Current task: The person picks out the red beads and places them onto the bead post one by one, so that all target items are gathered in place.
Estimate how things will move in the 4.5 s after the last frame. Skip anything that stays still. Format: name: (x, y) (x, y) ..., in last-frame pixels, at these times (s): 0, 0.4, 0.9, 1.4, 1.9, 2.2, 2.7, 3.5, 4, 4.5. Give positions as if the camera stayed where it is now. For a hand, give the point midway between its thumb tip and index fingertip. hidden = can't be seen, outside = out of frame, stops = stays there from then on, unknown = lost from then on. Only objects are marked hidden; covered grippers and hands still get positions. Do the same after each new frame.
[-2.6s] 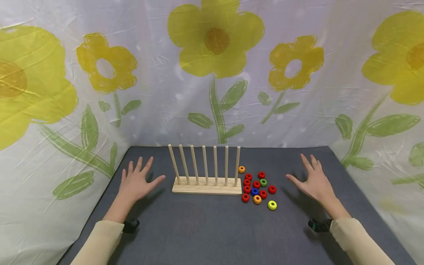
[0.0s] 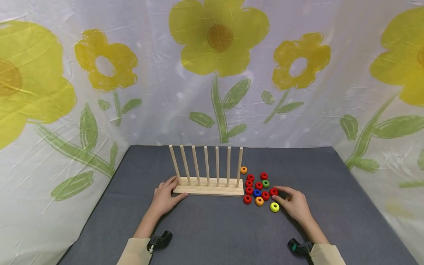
red wooden bead: (274, 191) (274, 192) (274, 188) (271, 173) (263, 160) (256, 153) (247, 144) (242, 147) stops
right hand: (266, 191) (267, 191) (267, 187) (263, 173) (256, 160) (250, 153) (241, 145) (235, 147) stops

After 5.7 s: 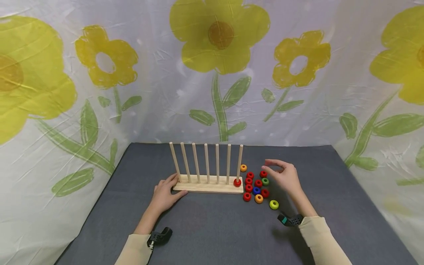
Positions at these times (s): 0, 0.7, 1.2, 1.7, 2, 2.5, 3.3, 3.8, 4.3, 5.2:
red wooden bead: (264, 174) (264, 174) (264, 174) (262, 172) (261, 173) (262, 172) (263, 171) (264, 167) (263, 162) (258, 158)
right hand: (257, 163) (268, 170) (263, 170) (257, 171) (256, 172) (257, 172) (258, 171) (258, 167) (257, 163) (252, 159)

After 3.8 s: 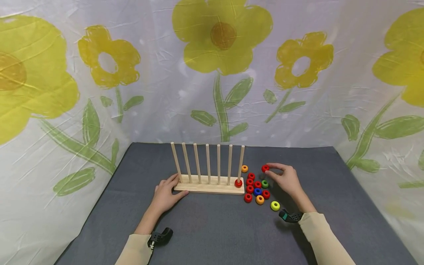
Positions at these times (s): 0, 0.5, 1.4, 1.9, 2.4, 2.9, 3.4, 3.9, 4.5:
red wooden bead: (266, 168) (264, 164) (260, 159) (254, 157) (252, 151) (249, 144) (246, 143) (243, 144) (243, 147)
right hand: (259, 168) (258, 163) (254, 160) (249, 157) (247, 152) (244, 145) (241, 144) (238, 145) (238, 147)

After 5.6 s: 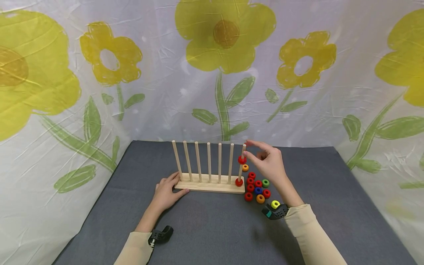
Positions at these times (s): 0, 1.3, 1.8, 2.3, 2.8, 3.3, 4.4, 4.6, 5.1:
red wooden bead: (242, 160) (239, 179) stops
right hand: (239, 147) (252, 159) (260, 177) (266, 183) (261, 191) (260, 192) (261, 190) (261, 189) (260, 186)

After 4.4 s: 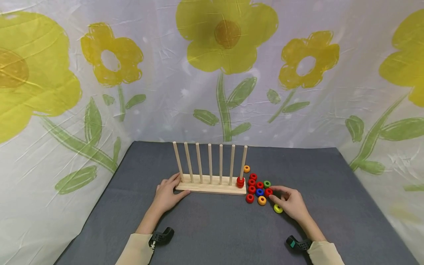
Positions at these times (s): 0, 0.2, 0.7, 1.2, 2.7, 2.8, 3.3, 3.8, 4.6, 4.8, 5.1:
red wooden bead: (268, 192) (269, 191) (268, 188) (264, 181) (254, 147) (252, 146) (249, 144) (247, 144) stops
right hand: (263, 191) (263, 191) (261, 188) (258, 181) (249, 148) (248, 147) (245, 145) (242, 145) stops

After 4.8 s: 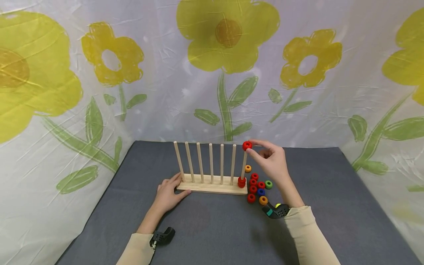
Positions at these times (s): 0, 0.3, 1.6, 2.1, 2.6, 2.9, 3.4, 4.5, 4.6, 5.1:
red wooden bead: (248, 146) (247, 147) (247, 148) (242, 177) stops
green wooden bead: (268, 185) (268, 185) (268, 185) (268, 185) (268, 185) (268, 185) (268, 185) (268, 184) (268, 183) (266, 176)
right hand: (242, 146) (242, 147) (242, 148) (242, 147) (244, 150) (248, 154) (254, 166) (261, 185) (261, 186) (258, 184)

